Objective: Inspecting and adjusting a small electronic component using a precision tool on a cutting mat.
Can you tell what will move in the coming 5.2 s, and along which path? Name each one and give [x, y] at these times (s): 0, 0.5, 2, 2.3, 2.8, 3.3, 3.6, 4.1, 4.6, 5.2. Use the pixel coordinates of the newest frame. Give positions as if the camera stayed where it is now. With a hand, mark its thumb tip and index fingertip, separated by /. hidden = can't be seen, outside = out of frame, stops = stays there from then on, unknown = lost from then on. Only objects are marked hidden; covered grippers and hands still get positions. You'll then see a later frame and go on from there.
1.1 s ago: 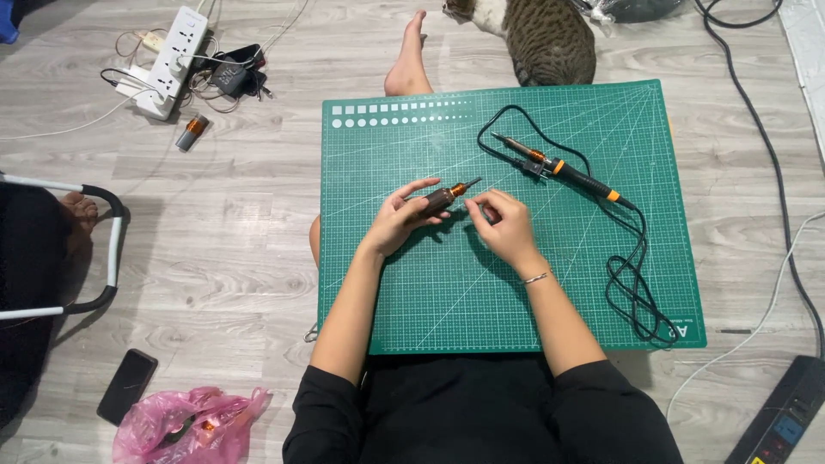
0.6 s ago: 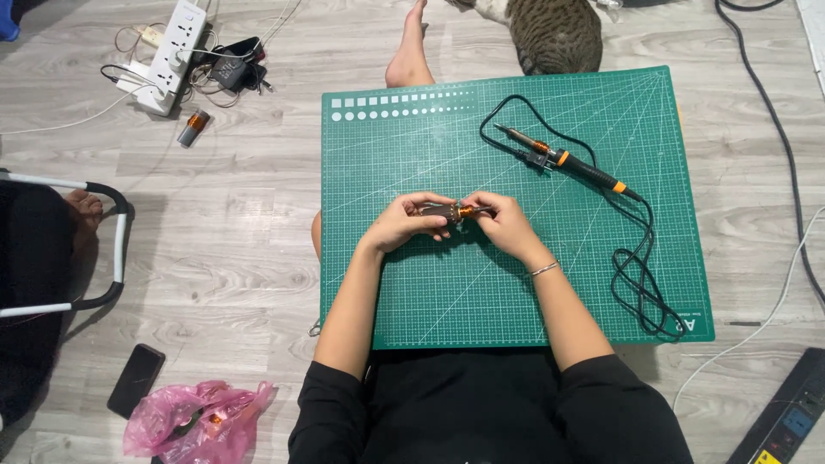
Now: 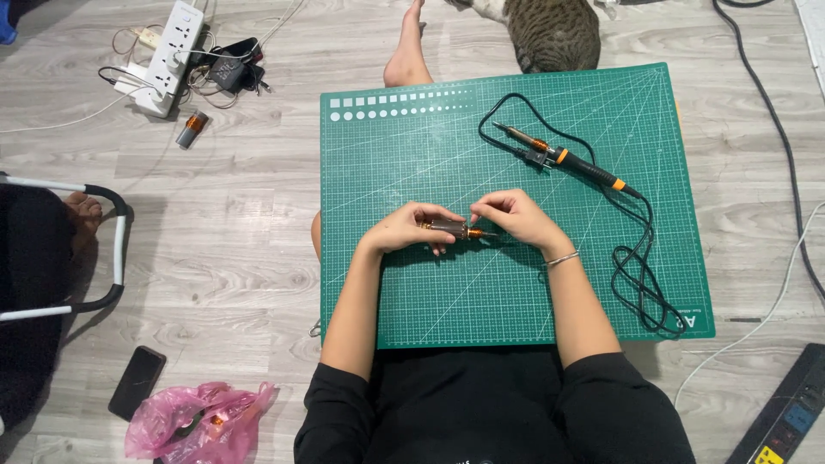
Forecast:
brown and orange precision screwdriver: [455, 229] [450, 214] [457, 231] [454, 207] [451, 217] [452, 201] [447, 196] [457, 239] [437, 197] [453, 245]
small metal screwdriver bit: [473, 220] hidden [478, 218] hidden hidden hidden [464, 198] [471, 226] [467, 197] [466, 201]
left hand: [450, 242]/[461, 220] [450, 219]/[458, 202] [453, 239]/[463, 219] [451, 213]/[456, 192] [439, 217]/[454, 204] [447, 209]/[450, 191] [435, 197]/[443, 182] [449, 248]/[462, 228] [441, 207]/[440, 182] [446, 256]/[459, 236]
right hand: [478, 207]/[472, 219] [481, 203]/[478, 209] [484, 202]/[480, 214] [476, 197]/[476, 209] [475, 208]/[475, 221] [475, 200]/[476, 206] [471, 198]/[469, 203] [474, 214]/[472, 225] [470, 203]/[472, 210] [475, 231]/[473, 239]

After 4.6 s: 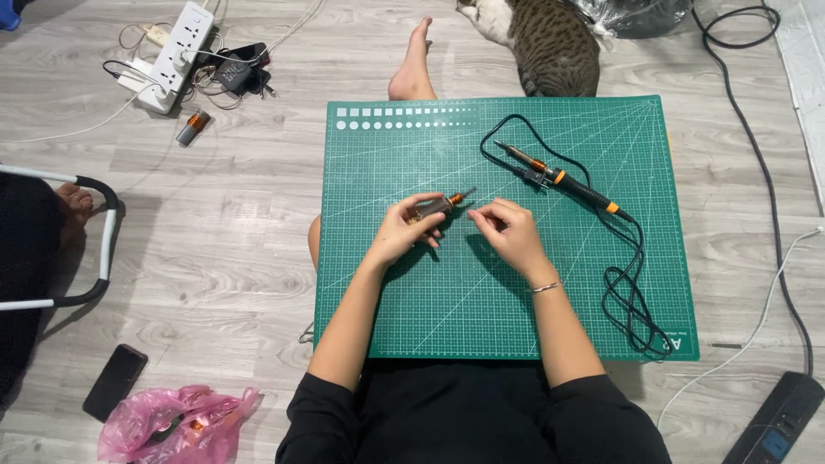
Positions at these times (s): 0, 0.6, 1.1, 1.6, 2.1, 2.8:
brown and orange precision screwdriver: [438, 208] [452, 255] [436, 197] [455, 241] [452, 216] [463, 242]
left hand: [442, 217]/[442, 193] [445, 265]/[458, 247] [432, 206]/[437, 186] [454, 251]/[464, 233] [446, 221]/[455, 203] [453, 256]/[475, 233]
right hand: [472, 215]/[473, 222] [474, 243]/[472, 250] [471, 215]/[468, 222] [478, 225]/[475, 237] [481, 217]/[474, 221] [488, 228]/[484, 235]

